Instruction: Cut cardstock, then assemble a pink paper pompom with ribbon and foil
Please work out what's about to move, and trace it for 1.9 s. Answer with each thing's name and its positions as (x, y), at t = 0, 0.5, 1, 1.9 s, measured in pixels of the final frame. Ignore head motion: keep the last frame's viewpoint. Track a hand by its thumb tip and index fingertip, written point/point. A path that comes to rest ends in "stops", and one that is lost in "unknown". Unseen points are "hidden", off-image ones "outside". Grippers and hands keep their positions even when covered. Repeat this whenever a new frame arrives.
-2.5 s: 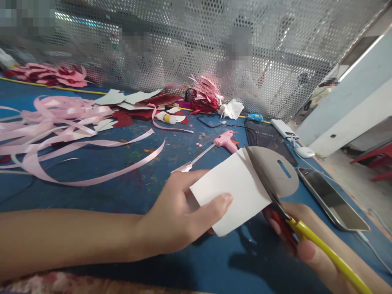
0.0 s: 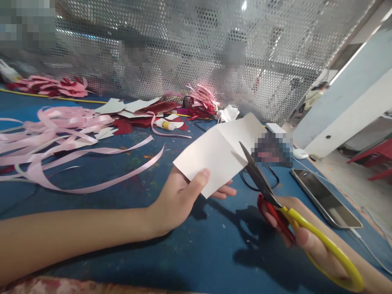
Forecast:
white cardstock piece: (217, 155) (217, 155) (217, 155) (223, 164)
left hand: (215, 168)/(224, 163) (214, 171)/(222, 164) (215, 170)/(221, 161) (222, 179)/(232, 171)

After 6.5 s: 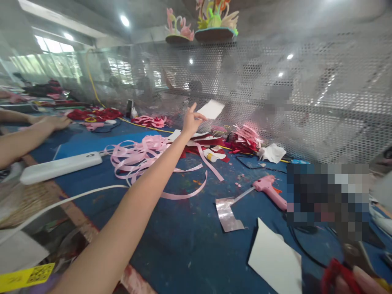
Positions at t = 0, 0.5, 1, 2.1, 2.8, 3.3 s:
white cardstock sheet: (210, 110) (294, 166) (287, 174) (295, 188) (300, 193) (312, 222)
left hand: (204, 117)/(205, 117) (277, 170)/(270, 150) (271, 183)/(263, 176) (275, 193)/(269, 183) (283, 206)/(279, 197) (296, 226)/(294, 226)

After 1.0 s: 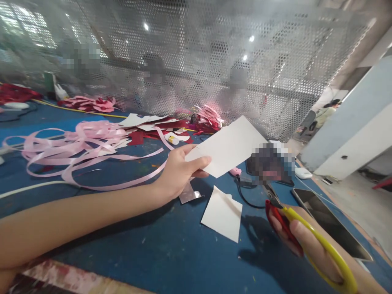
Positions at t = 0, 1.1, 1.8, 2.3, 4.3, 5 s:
scissors with red and yellow handles: hidden hidden (280, 210) (280, 213) (297, 204) (312, 200)
white cardstock sheet: (227, 147) (232, 158) (234, 161) (239, 182) (228, 176) (234, 182)
left hand: (214, 157)/(209, 152) (217, 165)/(214, 158) (221, 174)/(219, 168) (228, 188)/(227, 188) (234, 197)/(233, 204) (230, 196)/(227, 200)

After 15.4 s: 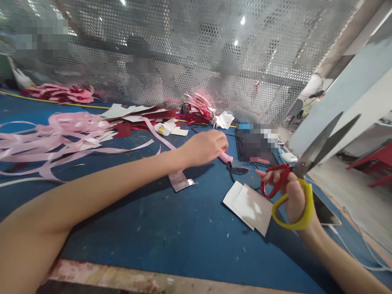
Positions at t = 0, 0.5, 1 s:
scissors with red and yellow handles: (298, 173) (313, 170) (303, 169)
rounded cardstock offcut with slot: (239, 171) (243, 168) (217, 131)
left hand: (220, 151)/(225, 150) (236, 178)/(238, 175) (211, 130)/(212, 126)
right hand: (291, 180)/(275, 184) (302, 165)/(284, 175) (295, 163)/(281, 178)

